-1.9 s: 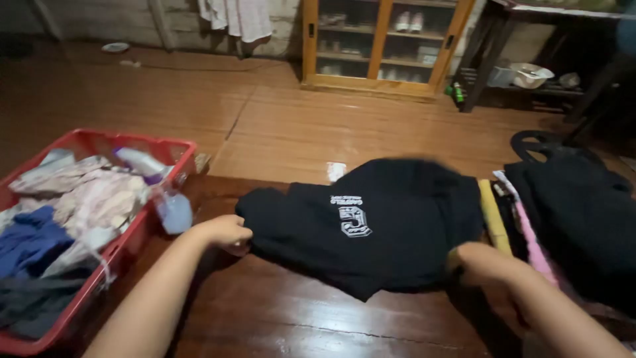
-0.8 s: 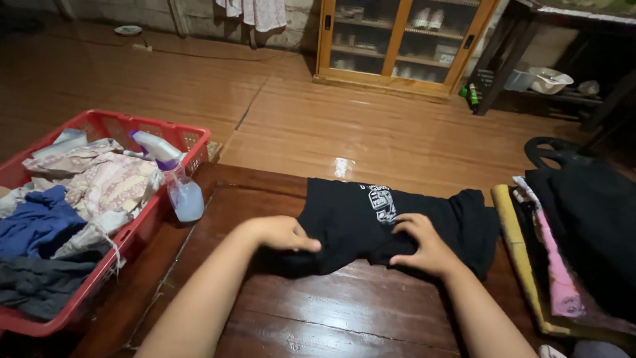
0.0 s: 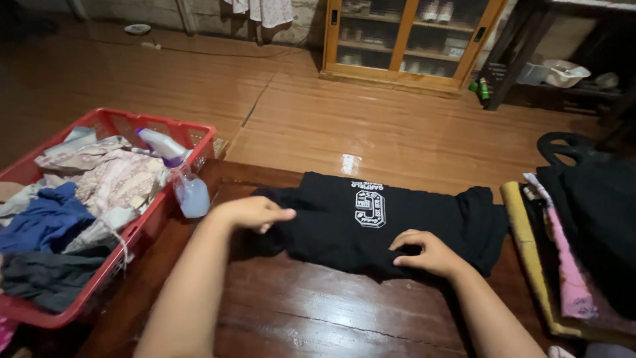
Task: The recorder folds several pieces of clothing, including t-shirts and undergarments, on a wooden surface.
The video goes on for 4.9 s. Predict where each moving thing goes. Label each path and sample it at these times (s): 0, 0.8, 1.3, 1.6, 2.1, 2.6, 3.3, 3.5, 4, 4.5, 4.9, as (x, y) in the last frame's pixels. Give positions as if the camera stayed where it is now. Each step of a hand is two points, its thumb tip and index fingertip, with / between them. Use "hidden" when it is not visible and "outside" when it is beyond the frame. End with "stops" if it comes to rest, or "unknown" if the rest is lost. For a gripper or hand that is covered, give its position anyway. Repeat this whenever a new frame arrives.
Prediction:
black Garfield t-shirt: (373, 227) (363, 228) (358, 229) (341, 217) (334, 215) (329, 217) (329, 217) (337, 221) (334, 218) (338, 206) (335, 210)
left hand: (291, 215)/(269, 228) (266, 194)/(247, 191) (333, 234)/(333, 203) (310, 221)/(306, 190) (305, 222)/(303, 190) (305, 234)/(305, 198) (422, 260)/(429, 238) (422, 273)/(432, 251) (394, 243)/(403, 239) (370, 236)/(364, 235) (379, 253)/(402, 248)
right hand: (396, 264)/(393, 254) (412, 263)/(409, 256) (426, 223)/(422, 218) (474, 220)/(478, 212) (474, 219)/(537, 205) (541, 195)/(545, 181) (600, 245)/outside (511, 221)/(511, 210) (473, 227)/(479, 221) (479, 214)/(487, 203) (494, 218)/(490, 213)

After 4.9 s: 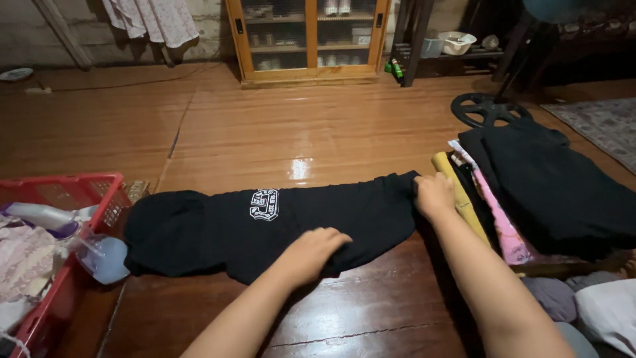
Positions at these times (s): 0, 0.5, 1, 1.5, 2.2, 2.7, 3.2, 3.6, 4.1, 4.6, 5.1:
black Garfield t-shirt: (273, 225) (269, 227) (272, 227) (270, 229) (279, 229) (283, 230) (287, 226) (291, 225) (286, 228) (294, 226) (290, 220)
left hand: (323, 257)/(344, 245) (324, 259)/(328, 251) (321, 270)/(323, 265) (321, 275)/(322, 270) (324, 276)/(325, 270) (326, 273)/(326, 269) (328, 274)/(329, 269) (330, 274)/(331, 268) (326, 275)/(330, 268) (325, 274)/(329, 265) (330, 253)/(323, 227)
right hand: (422, 191)/(418, 187) (413, 218)/(423, 203) (413, 192)/(419, 196) (407, 184)/(406, 194) (437, 183)/(443, 183) (467, 154)/(475, 161) (456, 166)/(463, 140) (509, 145)/(510, 119) (428, 195)/(450, 187) (486, 136)/(494, 136) (380, 217)/(367, 206)

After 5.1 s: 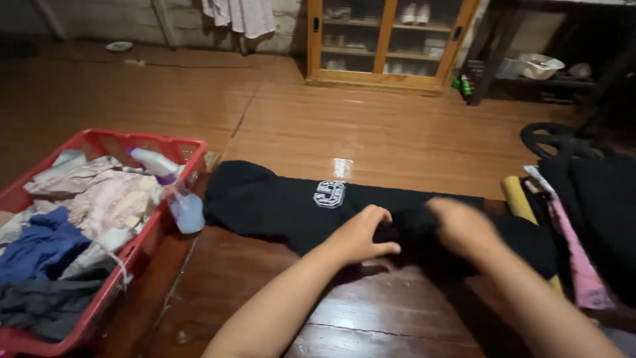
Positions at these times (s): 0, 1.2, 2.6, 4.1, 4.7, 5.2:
black Garfield t-shirt: (353, 211) (406, 178) (382, 247) (383, 158) (385, 170) (366, 247)
left hand: (390, 248)/(385, 222) (330, 71)/outside (275, 280)/(292, 251) (230, 116)/(234, 109) (221, 130)/(236, 114) (205, 256)/(219, 257)
right hand: (442, 224)/(429, 212) (484, 143)/(489, 115) (428, 217)/(443, 200) (552, 155)/(550, 148) (579, 165)/(568, 150) (536, 298)/(524, 293)

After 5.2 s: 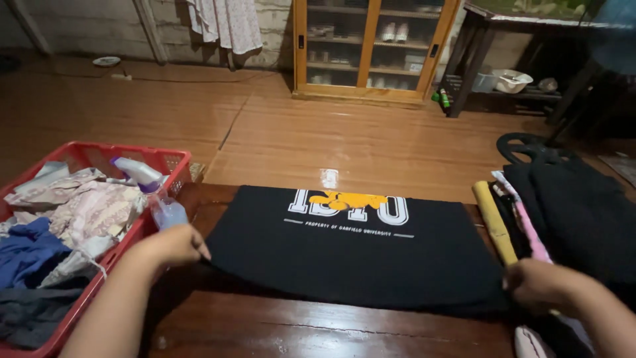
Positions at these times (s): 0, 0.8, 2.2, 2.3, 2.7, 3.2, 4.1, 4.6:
black Garfield t-shirt: (353, 249) (346, 237) (348, 235) (350, 236) (350, 241) stops
spray bottle with purple and white nozzle: (163, 203) (163, 203) (163, 203) (163, 203) (163, 203) (163, 203) (163, 203) (164, 182)
left hand: (192, 257)/(207, 259) (282, 184)/(271, 166) (242, 182)/(246, 173) (239, 178)/(244, 169) (236, 181)/(241, 174) (309, 200)/(301, 178) (264, 191)/(255, 167) (191, 171)/(124, 171)
right hand: (518, 299)/(507, 293) (483, 291)/(494, 270) (460, 204)/(462, 190) (462, 204)/(465, 191) (460, 203)/(471, 191) (392, 215)/(394, 193) (418, 213)/(426, 198) (435, 217)/(457, 204)

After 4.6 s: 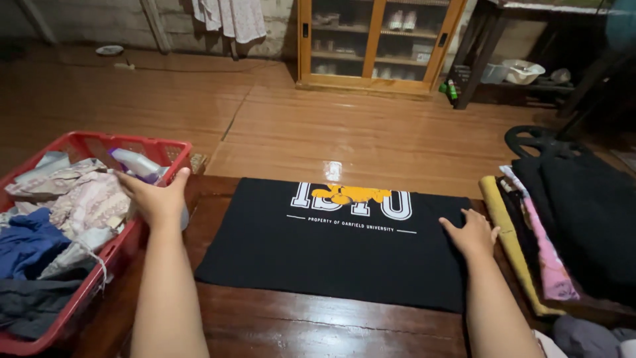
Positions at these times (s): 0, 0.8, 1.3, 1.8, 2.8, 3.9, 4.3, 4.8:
black Garfield t-shirt: (343, 247) (355, 247) (336, 240) (351, 248) (319, 236) (332, 266) (341, 279) (344, 280)
spray bottle with purple and white nozzle: (157, 181) (289, 217) (372, 225) (266, 231) (345, 312) (329, 222) (310, 222) (330, 211)
left hand: (185, 170)/(113, 170) (339, 196)/(322, 206) (439, 229)/(425, 230) (322, 233)/(320, 227) (382, 347)/(393, 340) (374, 211)/(371, 209) (355, 209)/(355, 209) (395, 208)/(390, 207)
right hand: (442, 220)/(466, 206) (482, 210)/(489, 204) (488, 210)/(490, 202) (460, 220)/(474, 214) (420, 238)/(403, 226) (426, 240)/(408, 234) outside outside/(391, 353)

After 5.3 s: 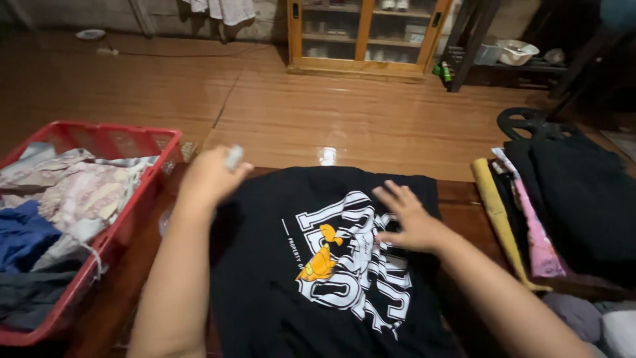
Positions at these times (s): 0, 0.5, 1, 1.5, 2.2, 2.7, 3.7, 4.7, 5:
black Garfield t-shirt: (328, 264) (329, 261) (337, 261) (385, 73) (326, 236) (329, 237) (360, 245) (335, 259) (335, 266)
spray bottle with purple and white nozzle: (204, 191) (154, 172) (152, 183) (152, 183) (152, 183) (151, 198) (356, 222) (216, 252) (202, 270)
left hand: (249, 167)/(229, 159) (173, 150)/(106, 150) (298, 236)/(299, 209) (235, 40)/(226, 29) (216, 199)/(192, 185) (162, 167)/(119, 156) (413, 223)/(405, 219) (269, 243)/(269, 241) (247, 253)/(252, 250)
right hand: (378, 239)/(380, 191) (346, 238)/(358, 235) (384, 222)/(380, 197) (539, 84)/(589, 43) (403, 223)/(404, 205) (449, 229)/(437, 213) (513, 284)/(507, 247) (459, 286)/(448, 282) (450, 251)/(445, 239)

